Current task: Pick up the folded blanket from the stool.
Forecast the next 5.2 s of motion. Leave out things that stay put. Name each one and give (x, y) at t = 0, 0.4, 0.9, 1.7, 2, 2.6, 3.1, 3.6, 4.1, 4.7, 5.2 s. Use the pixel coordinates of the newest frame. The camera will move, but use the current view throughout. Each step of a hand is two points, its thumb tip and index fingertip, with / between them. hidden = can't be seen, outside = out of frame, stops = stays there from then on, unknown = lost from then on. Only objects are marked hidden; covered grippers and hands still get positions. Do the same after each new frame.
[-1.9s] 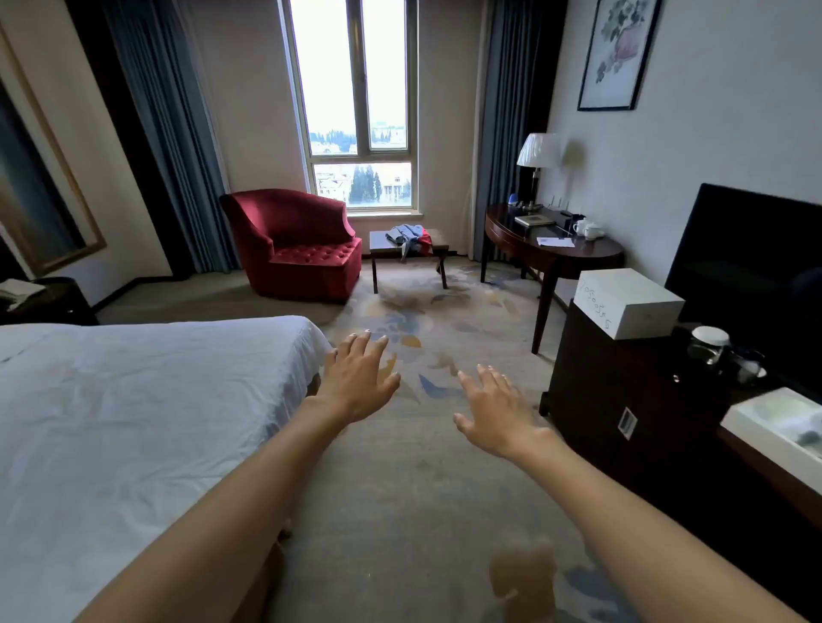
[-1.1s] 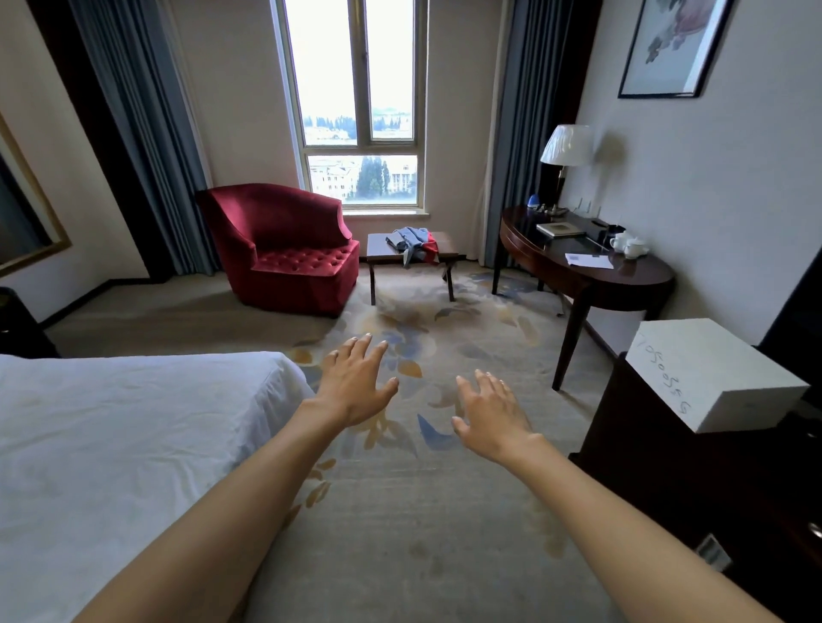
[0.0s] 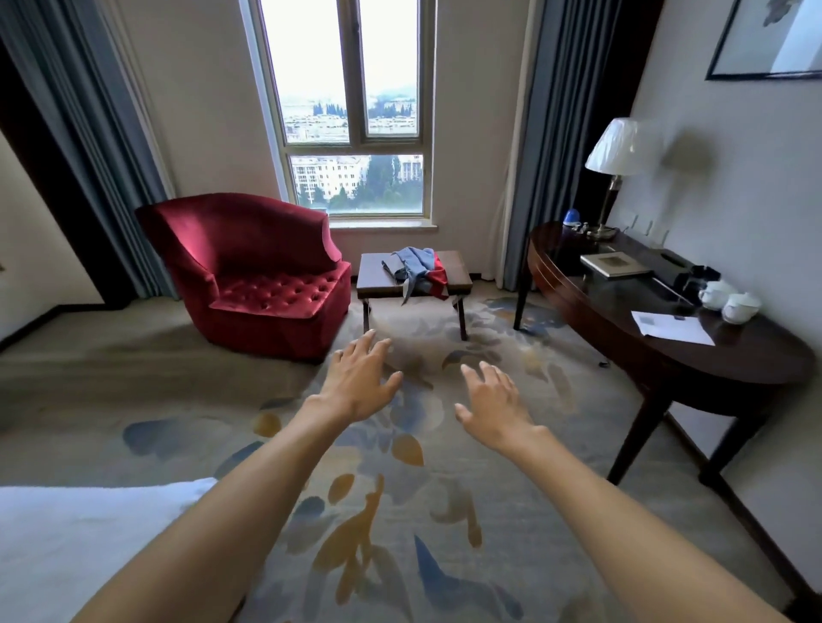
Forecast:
left hand: (399, 371)/(386, 335) (388, 288)/(378, 267) (408, 244)/(401, 230) (415, 208)/(410, 200) (413, 199)/(409, 192) (418, 192)/(413, 186) (414, 203)/(408, 200) (412, 242)/(407, 234) (409, 262)/(404, 251) stops
right hand: (455, 402)/(466, 359) (428, 314)/(432, 287) (435, 266)/(439, 247) (432, 222)/(431, 209) (427, 211)/(427, 201) (432, 205)/(430, 198) (431, 214)/(428, 209) (426, 245)/(421, 237) (411, 261)/(412, 249) stops

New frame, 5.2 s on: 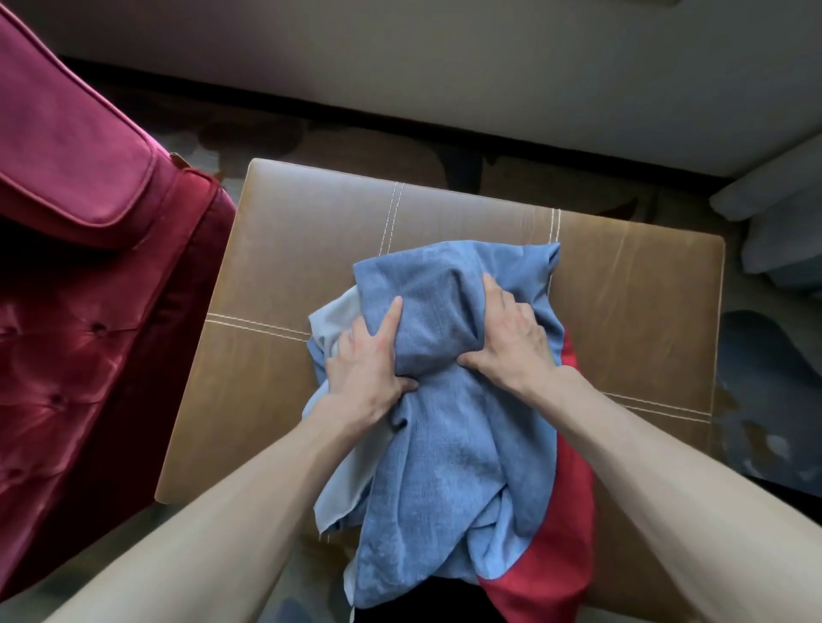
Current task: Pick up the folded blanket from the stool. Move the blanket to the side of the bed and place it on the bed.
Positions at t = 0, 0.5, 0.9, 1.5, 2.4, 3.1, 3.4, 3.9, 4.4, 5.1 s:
left hand: (419, 381)/(394, 293) (379, 375)/(409, 310) (286, 383)/(309, 287) unknown
right hand: (461, 357)/(488, 272) (486, 355)/(479, 320) (431, 335)/(414, 285) unknown

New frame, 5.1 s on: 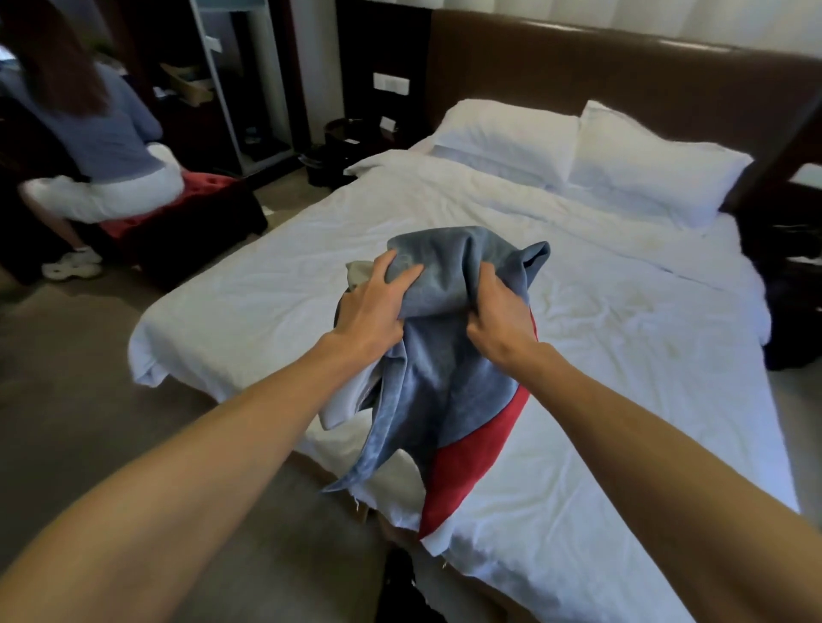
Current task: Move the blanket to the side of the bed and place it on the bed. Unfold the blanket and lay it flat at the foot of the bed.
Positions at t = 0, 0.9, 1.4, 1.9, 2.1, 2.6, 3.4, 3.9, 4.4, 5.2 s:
left hand: (394, 317)/(417, 264) (409, 266)/(425, 237) (410, 304)/(421, 279) (411, 320)/(420, 300) (404, 334)/(413, 315) (405, 378)/(414, 357) (384, 396)/(391, 390) (398, 404)/(411, 390) (436, 409)/(434, 397) (496, 478)/(495, 452)
right hand: (483, 312)/(479, 288) (457, 270)/(456, 255) (447, 306)/(454, 281) (442, 316)/(453, 296) (440, 325)/(453, 306) (431, 386)/(447, 372) (430, 442)/(438, 416) (465, 430)/(466, 413) (511, 431)/(500, 412) (597, 490)/(582, 463)

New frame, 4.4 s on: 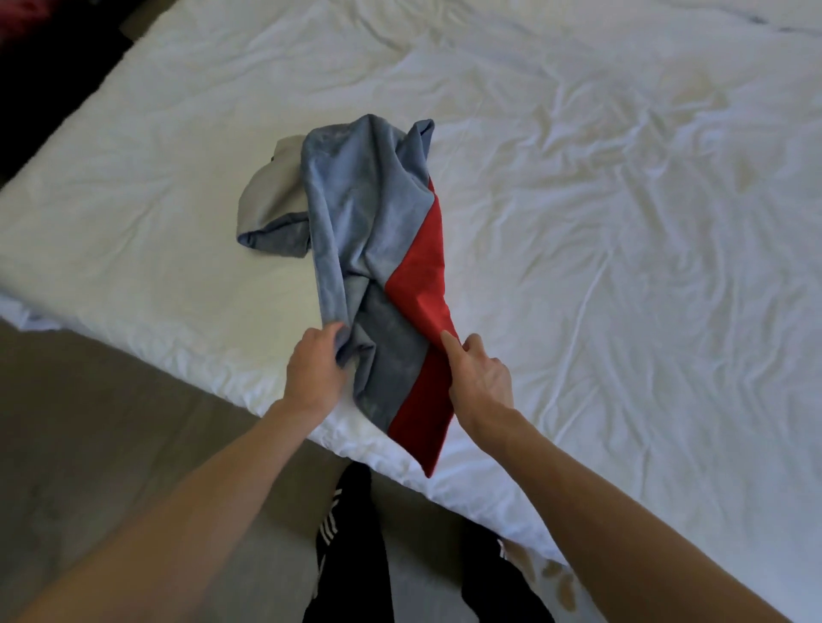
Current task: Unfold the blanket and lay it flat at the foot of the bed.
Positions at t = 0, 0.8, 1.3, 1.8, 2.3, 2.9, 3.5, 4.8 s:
left hand: (347, 351)/(344, 330) (429, 466)/(429, 422) (560, 570)/(545, 518) outside/(692, 578) outside/(760, 583) outside outside outside
right hand: (464, 372)/(448, 341) (596, 463)/(575, 421) (733, 522)/(701, 471) outside outside outside outside outside

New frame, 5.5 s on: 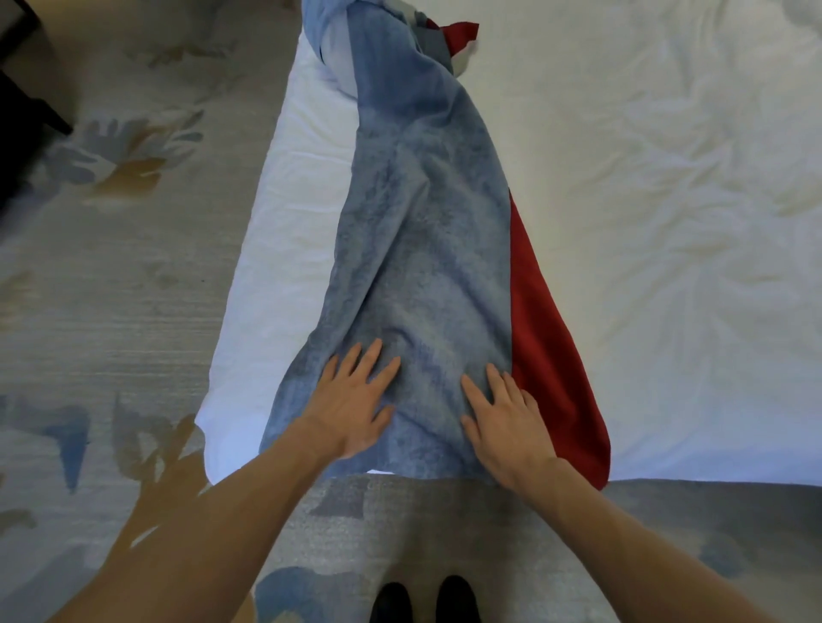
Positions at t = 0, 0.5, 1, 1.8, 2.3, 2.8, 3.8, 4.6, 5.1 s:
left hand: (394, 402)/(398, 350) (297, 261)/(307, 221) (101, 115)/(126, 77) outside outside outside outside/(420, 0) outside outside
right hand: (463, 408)/(466, 367) (354, 287)/(366, 243) (164, 152)/(192, 117) outside outside outside (422, 1)/(424, 4) outside outside

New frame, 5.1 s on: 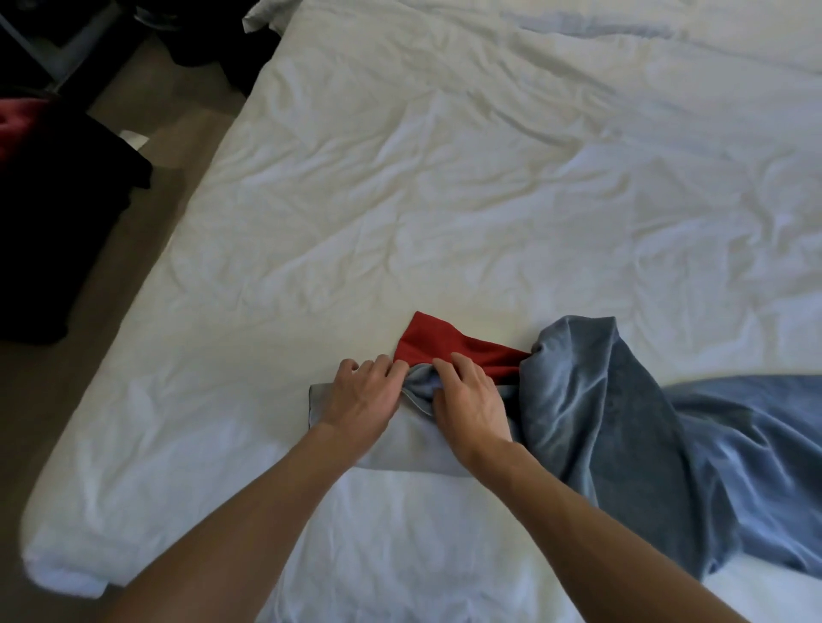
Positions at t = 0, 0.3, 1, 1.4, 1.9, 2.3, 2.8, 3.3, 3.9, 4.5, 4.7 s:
left hand: (378, 413)/(388, 387) (376, 420)/(384, 409) (304, 588)/(305, 585) outside/(282, 600) (311, 563)/(322, 527) (358, 429)/(355, 388) (355, 402)/(351, 404) (305, 378)/(303, 380) (210, 360)/(207, 360) (386, 391)/(391, 359) (453, 401)/(464, 363)
right hand: (443, 391)/(436, 361) (464, 459)/(463, 441) outside outside (373, 531)/(373, 504) (413, 425)/(406, 389) (424, 390)/(417, 389) (382, 364)/(368, 363) (276, 342)/(274, 342) (406, 358)/(409, 327) (519, 399)/(515, 371)

